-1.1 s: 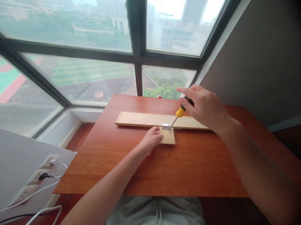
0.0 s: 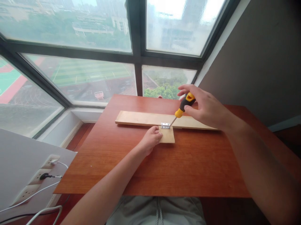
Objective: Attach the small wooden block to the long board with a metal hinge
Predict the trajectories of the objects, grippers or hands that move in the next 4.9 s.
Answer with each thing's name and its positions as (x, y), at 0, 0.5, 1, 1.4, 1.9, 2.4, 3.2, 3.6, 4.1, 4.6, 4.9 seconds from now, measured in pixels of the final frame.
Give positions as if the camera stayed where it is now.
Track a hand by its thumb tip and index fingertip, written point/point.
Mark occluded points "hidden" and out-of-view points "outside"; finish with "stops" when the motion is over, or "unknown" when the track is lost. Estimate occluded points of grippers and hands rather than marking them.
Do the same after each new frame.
right hand: (183, 105)/(177, 91) (182, 105)/(177, 89) (180, 105)/(178, 89) (180, 107)/(175, 91) (177, 106)/(177, 96) (177, 100)/(178, 94) (180, 100)/(175, 87) (179, 97)/(180, 95) (187, 96)/(177, 92) stops

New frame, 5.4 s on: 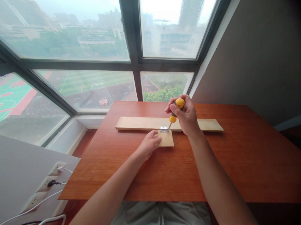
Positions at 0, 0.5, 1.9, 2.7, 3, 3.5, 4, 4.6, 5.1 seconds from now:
right hand: (171, 106)/(179, 101) (178, 102)/(171, 100) (175, 105)/(170, 102) (175, 106)/(176, 99) (174, 108)/(177, 102) (175, 108)/(178, 102) (178, 107)/(174, 100) (184, 104)/(173, 106) (178, 107)/(178, 103)

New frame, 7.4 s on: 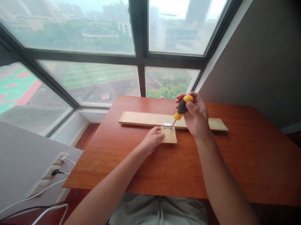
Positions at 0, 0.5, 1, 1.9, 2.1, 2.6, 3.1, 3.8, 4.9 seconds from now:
right hand: (189, 102)/(186, 98) (191, 100)/(187, 99) (189, 102)/(186, 98) (188, 104)/(179, 97) (178, 106)/(179, 100) (173, 100)/(174, 93) (179, 98)/(175, 98) (179, 100)/(186, 100) (177, 104)/(186, 103)

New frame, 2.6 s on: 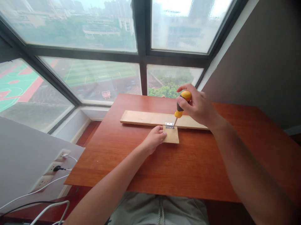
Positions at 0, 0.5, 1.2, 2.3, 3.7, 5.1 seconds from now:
right hand: (177, 99)/(177, 91) (183, 96)/(178, 96) (183, 99)/(190, 99) (180, 103)/(189, 102) (181, 103)/(181, 99) (177, 104)/(180, 103)

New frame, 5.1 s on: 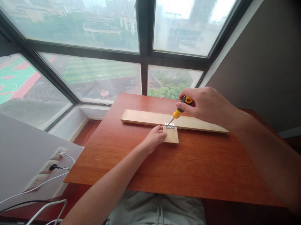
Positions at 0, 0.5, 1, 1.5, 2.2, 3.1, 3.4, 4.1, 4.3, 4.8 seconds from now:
yellow and black screwdriver: (179, 111) (175, 112) (176, 112) (175, 111) (176, 110) (176, 108) (176, 107) (179, 98) (188, 100) (196, 124)
left hand: (170, 134)/(167, 130) (170, 134)/(166, 130) (170, 134)/(165, 130) (169, 134)/(165, 130) (169, 134)/(165, 129) (169, 133)/(165, 130) (168, 132)/(165, 130) (169, 134)/(165, 130) (169, 134)/(166, 130) (159, 133)/(164, 130)
right hand: (178, 105)/(181, 104) (173, 104)/(171, 99) (171, 103)/(176, 98) (170, 101)/(177, 99) (175, 101)/(178, 100) (172, 97)/(175, 93) (178, 99)/(174, 95) (175, 82)/(183, 84) (193, 83)/(197, 88) (200, 126)/(193, 124)

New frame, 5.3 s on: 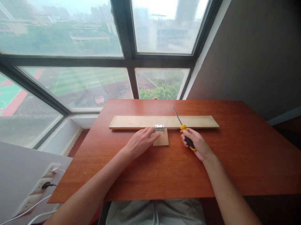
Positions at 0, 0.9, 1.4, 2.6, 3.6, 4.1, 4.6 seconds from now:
yellow and black screwdriver: (185, 131) (185, 130) (185, 130) (185, 131) (183, 131) (188, 126) (190, 123)
small wooden block: (161, 137) (159, 120) (160, 120) (160, 137) (164, 134) (172, 125) (176, 122)
long wooden board: (164, 122) (164, 122) (164, 122) (164, 122) (166, 119) (173, 113) (177, 111)
left hand: (150, 138)/(158, 137) (154, 118)/(153, 114) (155, 118)/(154, 112) (151, 135)/(152, 125) (151, 125)/(153, 120) (161, 117)/(162, 113) (165, 114)/(166, 111)
right hand: (184, 131)/(182, 133) (183, 131)/(181, 132) (183, 131)/(182, 132) (183, 131)/(182, 134) (181, 131)/(182, 134) (186, 126)/(186, 129) (187, 123)/(188, 126)

